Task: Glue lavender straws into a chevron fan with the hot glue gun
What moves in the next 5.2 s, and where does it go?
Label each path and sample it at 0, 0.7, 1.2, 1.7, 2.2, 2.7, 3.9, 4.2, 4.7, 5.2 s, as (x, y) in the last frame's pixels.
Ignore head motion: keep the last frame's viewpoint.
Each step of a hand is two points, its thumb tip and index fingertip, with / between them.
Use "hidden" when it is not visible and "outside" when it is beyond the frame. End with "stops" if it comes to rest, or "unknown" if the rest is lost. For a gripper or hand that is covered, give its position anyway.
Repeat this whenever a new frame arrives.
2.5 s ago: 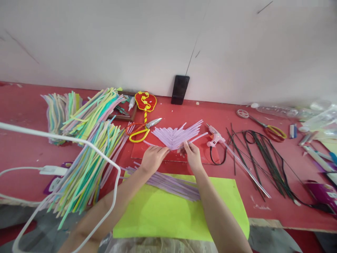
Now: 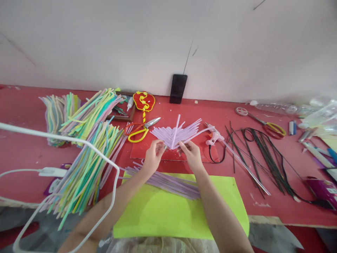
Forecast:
left hand: (165, 147)/(164, 143) (172, 151)/(170, 157) (173, 153)/(168, 161) (173, 156)/(170, 161) (174, 156)/(172, 164) (174, 156)/(175, 165) (171, 154)/(170, 155) (171, 152)/(169, 157) (168, 155)/(168, 154) (166, 153)/(168, 154)
right hand: (180, 143)/(178, 146) (173, 151)/(174, 151) (172, 151)/(175, 152) (172, 152)/(175, 152) (175, 148)/(177, 150) (175, 146)/(175, 151) (179, 143)/(177, 147) (176, 145)/(175, 149) (173, 147)/(174, 148) (173, 148)/(174, 149)

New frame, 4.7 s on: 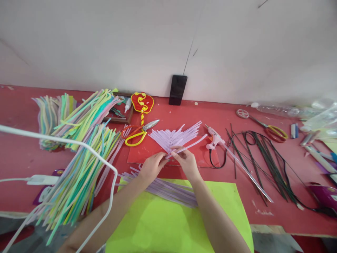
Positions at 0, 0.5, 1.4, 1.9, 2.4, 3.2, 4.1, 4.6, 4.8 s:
right hand: (172, 153)/(173, 153) (171, 154)/(172, 154) (174, 150)/(166, 149) (172, 150)/(164, 148) (172, 150)/(164, 150) (175, 150)/(173, 154) (175, 149)/(176, 154) (173, 149)/(175, 152) (175, 148)/(177, 152)

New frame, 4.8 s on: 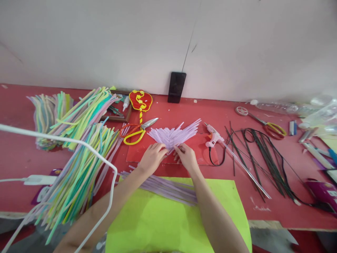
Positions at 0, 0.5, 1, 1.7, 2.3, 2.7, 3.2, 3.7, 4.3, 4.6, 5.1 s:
left hand: (166, 155)/(168, 153) (168, 154)/(167, 154) (168, 153)/(167, 153) (168, 153)/(170, 150) (169, 154)/(170, 150) (169, 153)/(169, 150) (166, 151)/(167, 149) (162, 147)/(164, 146) (152, 141)/(154, 141) (150, 141)/(151, 138) (160, 146)/(158, 134)
right hand: (174, 146)/(176, 150) (175, 145)/(179, 149) (176, 146)/(179, 150) (178, 146)/(181, 143) (180, 147)/(184, 138) (173, 149)/(175, 138) (170, 151)/(171, 139) (169, 151)/(171, 139) unknown

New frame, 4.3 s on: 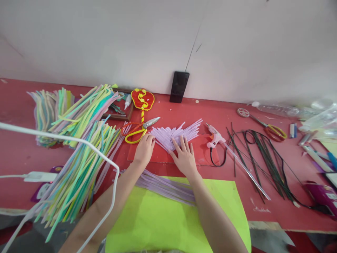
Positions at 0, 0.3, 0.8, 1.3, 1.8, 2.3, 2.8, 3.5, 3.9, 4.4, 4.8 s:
left hand: (154, 140)/(156, 140) (152, 140)/(153, 137) (162, 145)/(160, 134) (163, 146)/(160, 134) (163, 146)/(162, 135) (167, 152)/(171, 141) stops

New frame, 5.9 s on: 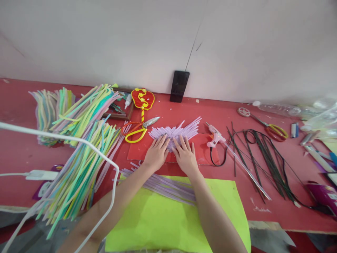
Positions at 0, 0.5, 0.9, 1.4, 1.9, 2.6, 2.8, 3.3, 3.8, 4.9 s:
left hand: (167, 149)/(170, 139) (166, 148)/(169, 139) (158, 143)/(163, 135) (166, 146)/(168, 134) (162, 135)/(167, 128) (152, 136)/(154, 130) (149, 139)/(152, 133) (164, 137)/(165, 128) (167, 137)/(169, 129) (162, 127)/(168, 127)
right hand: (174, 149)/(173, 139) (174, 149)/(173, 139) (174, 149)/(173, 139) (174, 150)/(173, 139) (183, 141)/(176, 130) (189, 146)/(183, 133) (191, 148)/(185, 135) (183, 141)/(177, 129) (179, 140)/(173, 129) (182, 133)/(175, 128)

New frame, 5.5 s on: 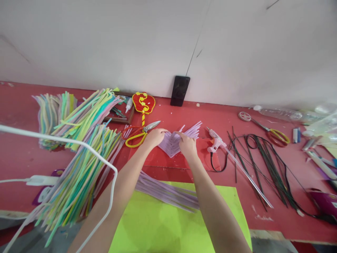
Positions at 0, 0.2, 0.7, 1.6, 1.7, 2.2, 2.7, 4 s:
left hand: (163, 132)/(168, 132) (162, 132)/(167, 132) (164, 132)/(169, 132) (164, 132)/(169, 133) (163, 132)/(169, 133) (160, 132)/(166, 133) (157, 134)/(163, 133) (154, 146)/(156, 141)
right hand: (182, 138)/(176, 132) (182, 139)/(176, 132) (181, 139)/(173, 133) (181, 139)/(173, 134) (181, 139)/(174, 134) (183, 140)/(176, 135) (186, 144)/(179, 137) (192, 154)/(188, 145)

